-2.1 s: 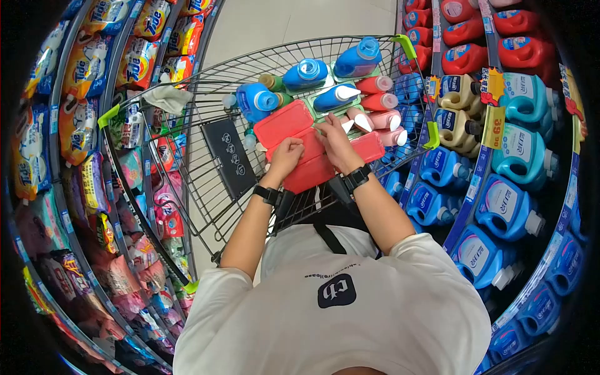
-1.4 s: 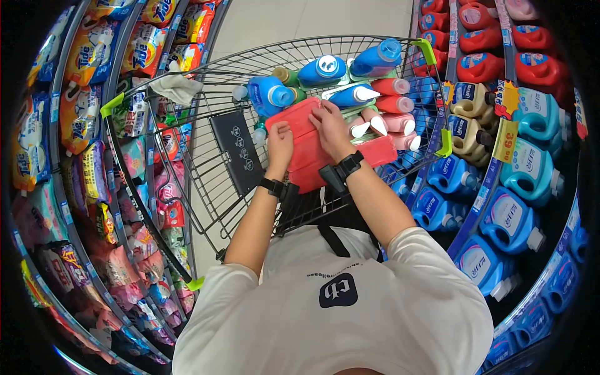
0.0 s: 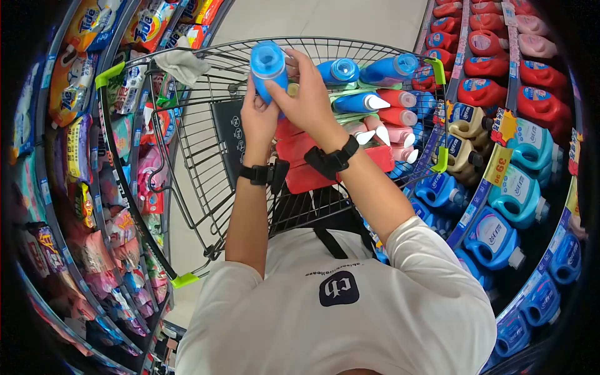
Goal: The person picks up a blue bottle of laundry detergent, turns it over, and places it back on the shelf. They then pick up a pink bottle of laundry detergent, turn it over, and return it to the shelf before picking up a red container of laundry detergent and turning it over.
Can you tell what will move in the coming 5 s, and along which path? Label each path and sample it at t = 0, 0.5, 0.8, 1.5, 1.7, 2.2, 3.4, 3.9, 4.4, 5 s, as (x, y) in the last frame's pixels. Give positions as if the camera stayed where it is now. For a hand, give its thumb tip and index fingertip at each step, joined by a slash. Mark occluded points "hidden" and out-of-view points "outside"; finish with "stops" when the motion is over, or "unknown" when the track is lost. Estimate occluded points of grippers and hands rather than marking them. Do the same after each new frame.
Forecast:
blue laundry detergent bottle: (269, 73) (302, 99) (327, 115) (332, 143) (330, 146) (352, 140) (538, 225) (526, 348) hidden (516, 359)
left hand: (281, 92)/(252, 71) (310, 111)/(295, 97) (304, 116)/(303, 106) (313, 152)/(313, 146) (310, 157)/(311, 149) (311, 145)/(322, 137) (519, 311)/(517, 235) outside/(511, 364) unknown
right hand: (270, 86)/(288, 54) (314, 142)/(323, 125) (332, 135)/(338, 119) (366, 136)/(354, 129) (358, 150)/(351, 134) (376, 158)/(381, 132) (546, 255)/(551, 191) unknown

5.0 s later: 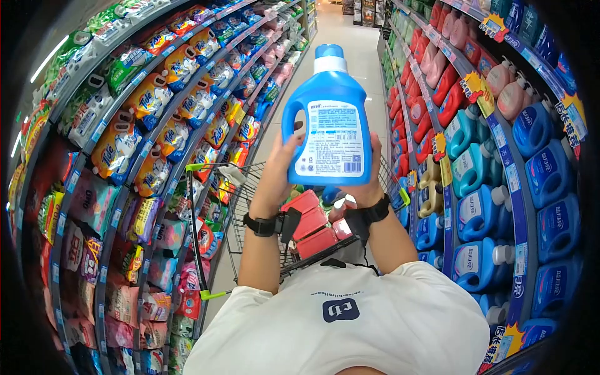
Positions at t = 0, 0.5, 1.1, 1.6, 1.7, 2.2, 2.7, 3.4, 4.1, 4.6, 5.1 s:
blue laundry detergent bottle: (328, 124) (310, 123) (320, 126) (320, 128) (318, 129) (325, 159) (327, 159) (321, 133) (347, 141) (332, 148) (327, 145)
left hand: (293, 135)/(300, 126) (285, 145)/(281, 129) (295, 145)/(293, 129) (291, 145)/(289, 129) (287, 145)/(287, 129) (284, 145)/(305, 144) (283, 140)/(315, 160) (292, 154)/(280, 125) (348, 197)/(332, 129) (334, 176)/(299, 128) (325, 173)/(293, 125)
right hand: (373, 132)/(331, 123) (360, 127)/(342, 113) (369, 131)/(351, 114) (368, 134)/(350, 118) (367, 134)/(349, 119) (359, 139)/(350, 127) (366, 136)/(348, 150) (347, 143)/(352, 123) (387, 129)/(344, 121) (383, 127)/(335, 128) (371, 130)/(325, 143)

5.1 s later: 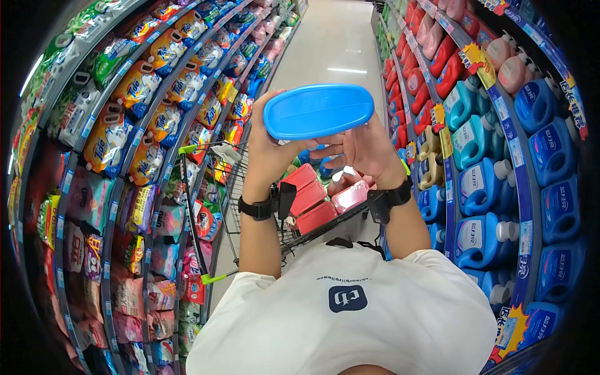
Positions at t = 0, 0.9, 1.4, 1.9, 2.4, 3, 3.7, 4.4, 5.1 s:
blue laundry detergent bottle: (319, 112) (325, 133) (343, 167) (427, 179) (516, 226) (543, 263) (565, 261) stops
left hand: (319, 142)/(280, 93) (314, 186)/(292, 126) (326, 186)/(320, 151) (417, 201)/(409, 153) (511, 248)/(516, 199) (547, 255)/(553, 236) (573, 246)/(575, 231) (563, 256)/(574, 226) (555, 272)/(568, 236)
right hand: (367, 95)/(317, 112) (379, 110)/(332, 111) (359, 198)/(353, 156) (451, 206)/(464, 185) (514, 259)/(538, 247) (547, 274)/(554, 281) unknown

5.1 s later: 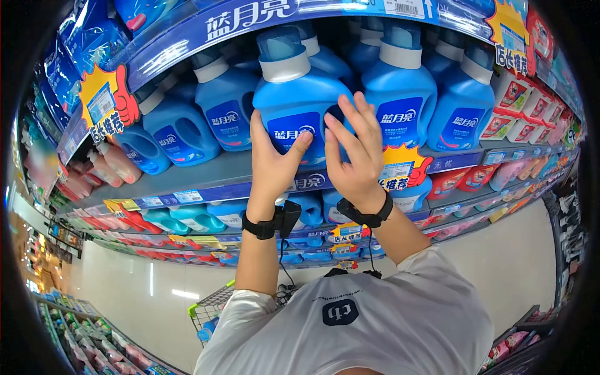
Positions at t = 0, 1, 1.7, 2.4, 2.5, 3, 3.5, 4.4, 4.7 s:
blue laundry detergent bottle: (300, 108) (313, 107) (304, 156) stops
blue laundry detergent bottle: (236, 359) (236, 359) (236, 359) (236, 359) (236, 359) (236, 359) (236, 359) (236, 361) (225, 367)
left hand: (312, 133)/(265, 106) (322, 130)/(268, 107) (263, 220)/(257, 218) (249, 363)/(248, 361) (254, 372)/(252, 369) (260, 373)/(259, 372) outside (245, 364)/(240, 366) (234, 371)/(229, 373)
right hand: (328, 136)/(330, 112) (356, 130)/(365, 99) (312, 230)/(307, 234) (249, 338)/(247, 344) (249, 347)/(247, 350) (253, 353)/(248, 351) (225, 356)/(217, 355) (236, 355)/(227, 359) (224, 361)/(216, 366)

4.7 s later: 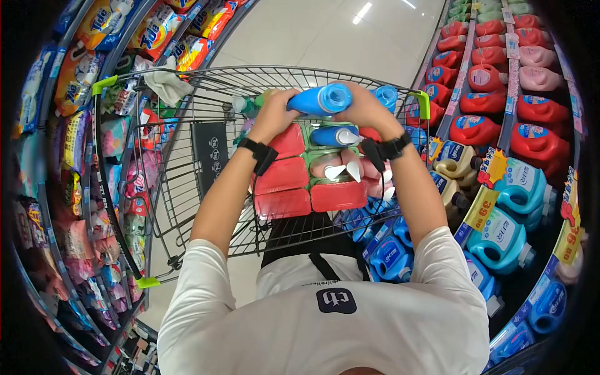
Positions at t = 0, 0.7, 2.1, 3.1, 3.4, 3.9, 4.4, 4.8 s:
blue laundry detergent bottle: (318, 101) (296, 157) (266, 284) (275, 329) (314, 339) outside outside outside
left hand: (303, 112)/(300, 97) (263, 153)/(274, 151) (195, 306)/(224, 265) (193, 349)/(221, 295) (245, 366)/(253, 308) outside outside outside/(381, 348)
right hand: (337, 122)/(330, 91) (330, 166)/(316, 146) (360, 301)/(307, 266) (383, 349)/(334, 311) (409, 349)/(360, 321) outside/(473, 290) outside/(468, 371) outside/(432, 360)

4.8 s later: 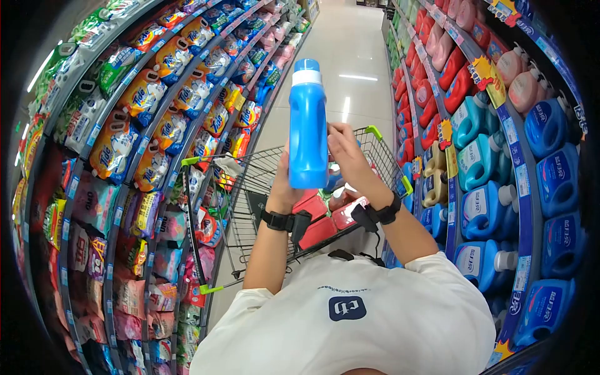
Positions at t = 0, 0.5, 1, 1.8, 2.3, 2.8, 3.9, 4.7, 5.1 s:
blue laundry detergent bottle: (307, 129) (321, 132) (325, 136) (328, 138) (328, 138) (325, 142) (326, 155) (323, 154) (348, 130)
left hand: (280, 151)/(313, 136) (286, 146)/(284, 125) (301, 160)/(288, 136) (300, 156)/(309, 147) (298, 154)/(308, 147) (291, 151)/(305, 148) (328, 183)/(303, 147) (330, 187)/(296, 153) (336, 165)/(309, 136)
right hand: (331, 136)/(322, 123) (349, 132)/(334, 133) (360, 135)/(336, 131) (361, 137)/(342, 132) (360, 138)/(343, 135) (360, 137)/(342, 138) (348, 156)/(343, 137) (353, 155)/(364, 127) (319, 165)/(342, 121)

